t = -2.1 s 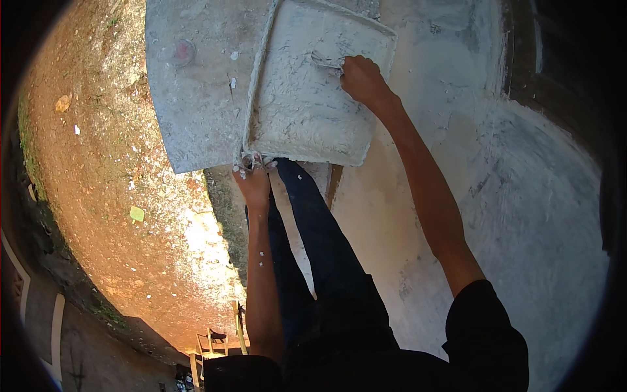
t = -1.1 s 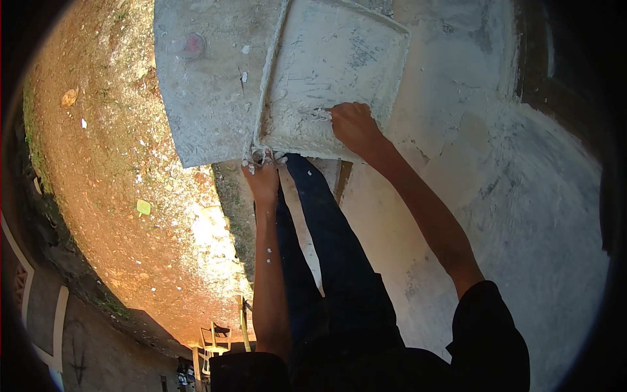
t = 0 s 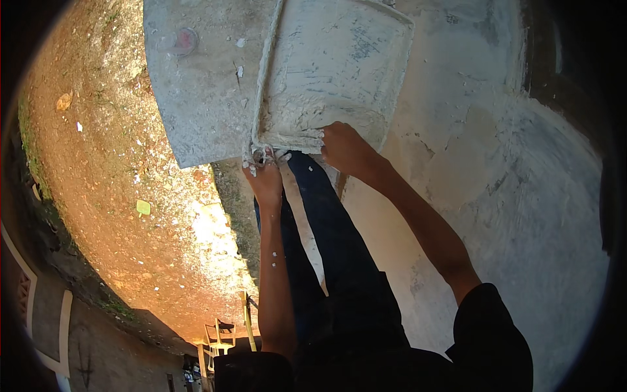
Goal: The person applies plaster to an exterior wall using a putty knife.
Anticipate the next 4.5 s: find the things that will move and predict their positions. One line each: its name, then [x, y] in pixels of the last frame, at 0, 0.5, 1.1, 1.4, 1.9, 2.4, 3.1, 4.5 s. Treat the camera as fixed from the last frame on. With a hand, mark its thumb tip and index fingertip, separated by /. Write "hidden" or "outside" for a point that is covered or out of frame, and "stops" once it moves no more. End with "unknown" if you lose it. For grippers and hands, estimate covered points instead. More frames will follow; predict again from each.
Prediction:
plaster-covered red putty knife: [313, 131] [317, 109] [320, 96] [313, 99] [308, 108] [275, 114] hidden [352, 112]
left hand: [268, 148]/[256, 148] [267, 148]/[259, 148] [273, 151]/[260, 144] [287, 151]/[277, 147] [284, 151]/[277, 151] [286, 151]/[278, 149] [286, 148]/[277, 149] [285, 150]/[273, 147]
right hand: [331, 143]/[332, 139] [331, 120]/[334, 115] [337, 105]/[338, 93] [332, 107]/[333, 100] [330, 112]/[328, 108] [302, 111]/[297, 112] [283, 115]/[285, 116] [367, 120]/[367, 113]

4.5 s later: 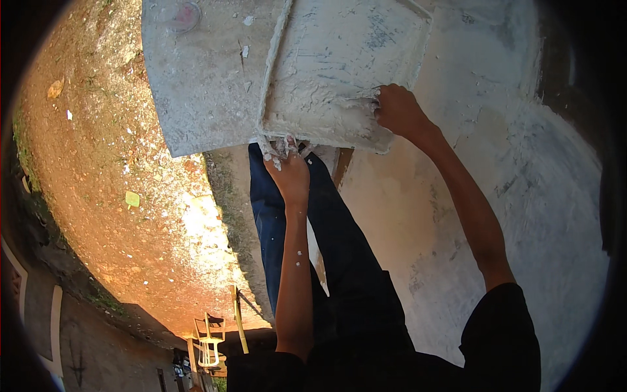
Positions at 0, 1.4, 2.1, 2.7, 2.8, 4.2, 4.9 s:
plaster-covered red putty knife: [363, 102] [356, 100] [346, 104] [348, 106] [345, 106] [348, 108] [409, 18]
left hand: [290, 139]/[276, 136] [330, 150]/[325, 141] [329, 144]/[328, 145] [333, 155]/[320, 147] [332, 156]/[320, 148] [326, 151]/[324, 147] [326, 153]/[319, 146]
right hand: [379, 111]/[380, 105] [372, 109]/[377, 99] [362, 113]/[366, 108] [361, 108]/[365, 101] [359, 107]/[363, 100] [366, 104]/[366, 98] [425, 30]/[427, 24]

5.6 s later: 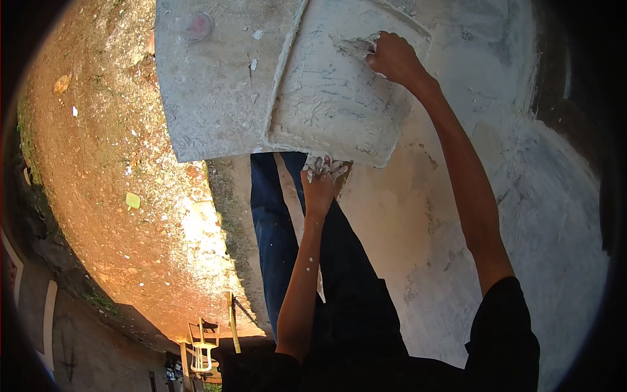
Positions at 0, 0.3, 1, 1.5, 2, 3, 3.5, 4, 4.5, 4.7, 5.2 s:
plaster-covered red putty knife: [357, 47] [326, 78] [308, 99] [312, 96] [295, 108] [323, 120] [365, 127] [445, 248] [420, 376] outside outside
left hand: [328, 159]/[328, 155] [328, 159]/[328, 158] [326, 164]/[325, 156] [263, 165]/[252, 147] [269, 148]/[261, 148] [264, 148]/[257, 149] [271, 144]/[262, 136] [465, 197]/[473, 178] [471, 383]/[462, 371] outside outside
right hand: [373, 56]/[383, 52] [344, 92]/[353, 87] [324, 115]/[330, 107] [324, 101]/[333, 91] [317, 112]/[319, 103] [323, 105]/[319, 94] [392, 128]/[380, 115] [441, 263]/[452, 234] [416, 381]/[427, 370] outside outside

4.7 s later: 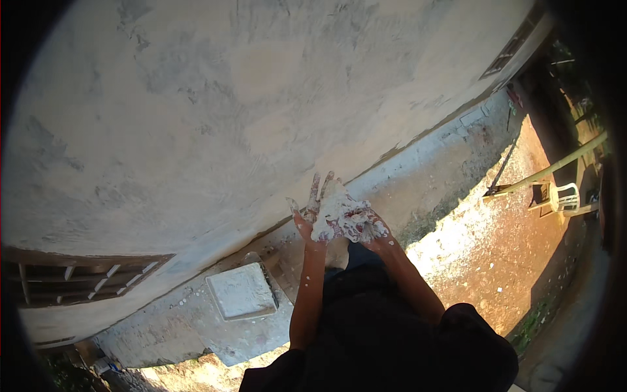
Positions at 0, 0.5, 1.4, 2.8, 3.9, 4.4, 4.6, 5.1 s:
plaster-covered red putty knife: [345, 214] [462, 165] [518, 119] [537, 84] [537, 26] [533, 30] [532, 31] [531, 36]
left hand: [293, 201]/[320, 179] [443, 130]/[461, 134] [513, 97]/[519, 106] [523, 74]/[525, 80] [524, 69]/[523, 68] [522, 69]/[520, 69] [523, 70]/[521, 70] [527, 62]/[524, 60]
right hand: [364, 210]/[348, 202] [475, 171]/[467, 161] [522, 125]/[519, 120] [540, 89]/[539, 86] [534, 31]/[535, 29] [532, 37]/[533, 33] [531, 39]/[531, 35] [531, 42]/[530, 40]

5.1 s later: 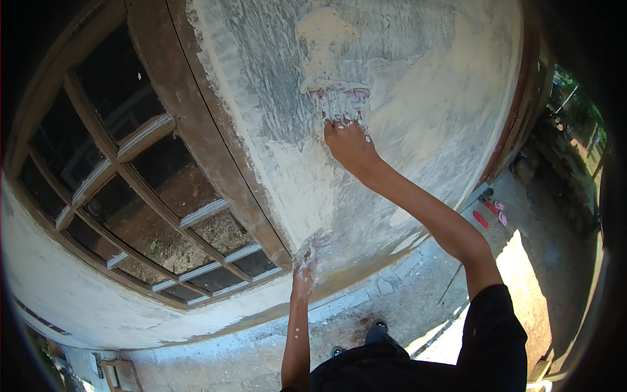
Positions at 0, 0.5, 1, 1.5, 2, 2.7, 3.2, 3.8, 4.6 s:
plaster-covered red putty knife: [339, 100] [330, 123] [354, 99] [411, 79] [402, 7] [378, 53] [429, 12] [385, 57] [377, 78]
left hand: [305, 251]/[314, 240] [300, 127]/[292, 110] [301, 125]/[291, 105] [299, 152]/[283, 126] [312, 165]/[298, 136] [316, 156]/[300, 131] [315, 156]/[302, 131] [313, 167]/[298, 137] [315, 168]/[296, 142]
right hand: [339, 138]/[333, 127] [349, 149]/[341, 139] [374, 99]/[380, 102] [427, 92]/[421, 80] [389, 29]/[392, 24] [380, 94]/[381, 83] [438, 31]/[439, 26] [386, 90]/[385, 82] [369, 118]/[372, 103]

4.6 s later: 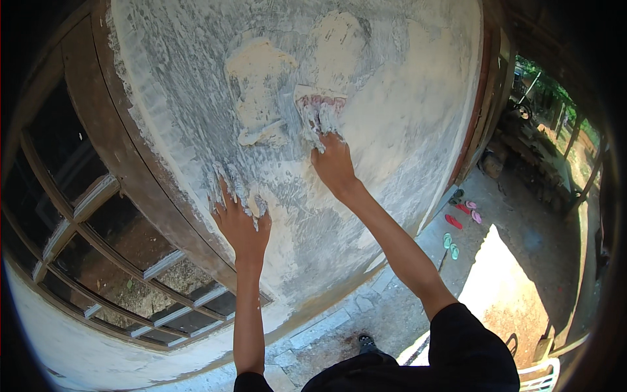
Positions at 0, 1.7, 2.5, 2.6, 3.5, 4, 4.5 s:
plaster-covered red putty knife: [320, 106] [283, 145] [254, 110] [255, 117] [280, 169] [304, 214] [315, 197]
left hand: [263, 212]/[240, 188] [258, 217]/[241, 192] [259, 223]/[244, 196] [259, 224]/[243, 195] [260, 232]/[246, 203] [264, 236]/[248, 207] [309, 270]/[306, 255]
right hand: [314, 151]/[317, 134] [293, 194]/[285, 177] [273, 150]/[262, 134] [274, 161]/[263, 144] [291, 209]/[284, 201] [312, 245]/[306, 239] [345, 207]/[335, 196]

